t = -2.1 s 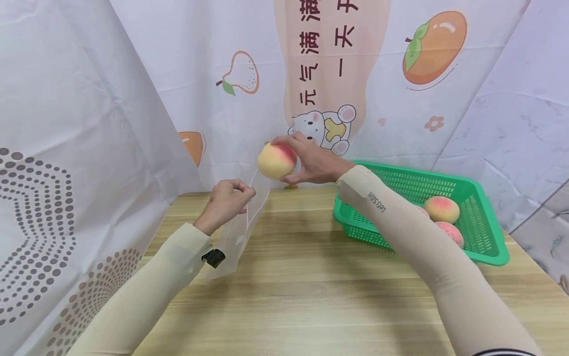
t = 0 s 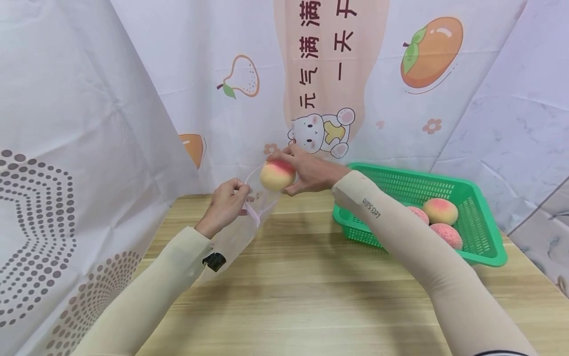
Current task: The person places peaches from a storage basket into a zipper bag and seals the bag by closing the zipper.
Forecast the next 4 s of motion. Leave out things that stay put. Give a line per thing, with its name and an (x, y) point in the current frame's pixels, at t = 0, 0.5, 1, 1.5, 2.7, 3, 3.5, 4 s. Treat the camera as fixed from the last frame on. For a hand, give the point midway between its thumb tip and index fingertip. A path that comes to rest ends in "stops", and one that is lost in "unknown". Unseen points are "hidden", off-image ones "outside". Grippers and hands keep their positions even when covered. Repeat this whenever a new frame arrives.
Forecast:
clear zipper bag: (243, 223) (252, 233) (246, 225) stops
yellow and red peach: (277, 175) (259, 236) (229, 225) stops
left hand: (244, 191) (242, 193) (231, 184) (229, 185) (232, 188) stops
right hand: (273, 177) (276, 169) (289, 168) (293, 170) (298, 170) (301, 172) (305, 172) (308, 173)

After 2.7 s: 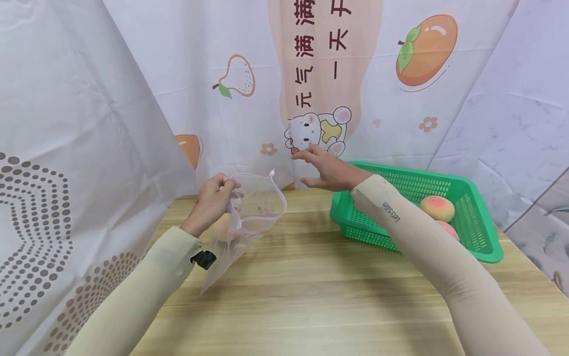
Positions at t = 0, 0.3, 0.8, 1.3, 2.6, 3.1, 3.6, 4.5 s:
right hand: (294, 170) (297, 171) (301, 172) (304, 173) (312, 176) (315, 177) (318, 178) (323, 180)

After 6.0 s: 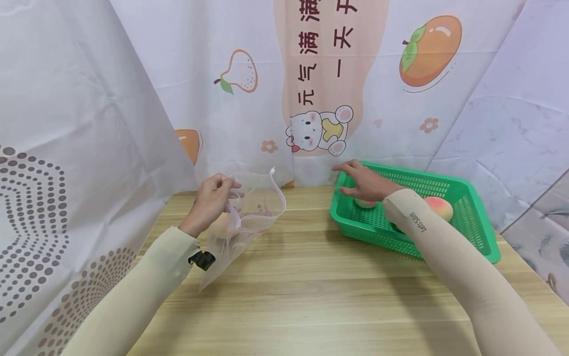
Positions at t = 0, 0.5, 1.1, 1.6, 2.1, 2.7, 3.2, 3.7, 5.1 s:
right hand: (335, 180) (339, 180) (343, 181) (346, 180) (350, 182) (353, 184) (357, 187) (357, 190) (359, 194)

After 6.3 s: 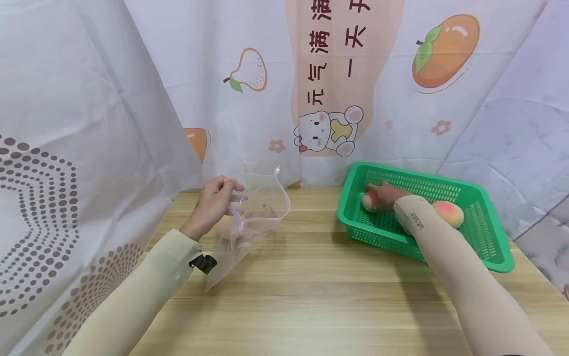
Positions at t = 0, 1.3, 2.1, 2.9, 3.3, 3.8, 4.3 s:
right hand: (368, 200) (376, 187) (366, 202) (365, 199) (366, 198) (366, 198) (366, 194)

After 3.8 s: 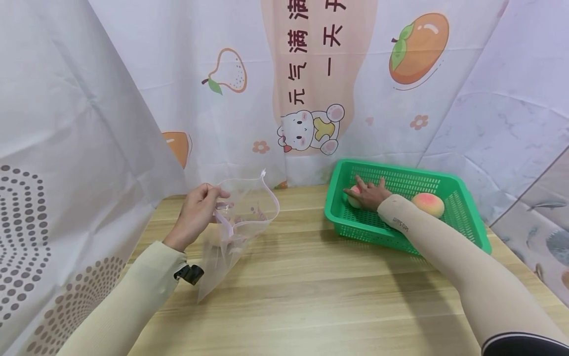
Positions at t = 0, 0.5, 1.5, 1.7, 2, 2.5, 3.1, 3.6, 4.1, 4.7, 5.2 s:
pink and cream peach: (357, 197) (357, 197) (357, 197) (357, 197) (357, 197) (360, 196) (360, 196) (359, 195) (360, 193) (364, 188) (364, 186)
right hand: (352, 195) (352, 190) (366, 183) (365, 184) (365, 187) (362, 191) (360, 194) (361, 193) (361, 191) (364, 186) (365, 184)

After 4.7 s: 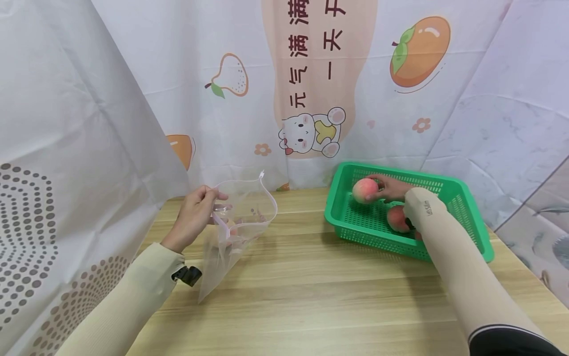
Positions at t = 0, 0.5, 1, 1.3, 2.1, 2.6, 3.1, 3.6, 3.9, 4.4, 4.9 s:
pink and cream peach: (365, 191) (365, 189) (361, 185) (361, 182) (358, 179) (354, 178) (350, 176) (346, 175) (341, 175) (331, 177) (324, 178)
right hand: (365, 189) (366, 187) (362, 183) (362, 181) (360, 176) (355, 175) (351, 173) (346, 172) (341, 171) (330, 173) (322, 176)

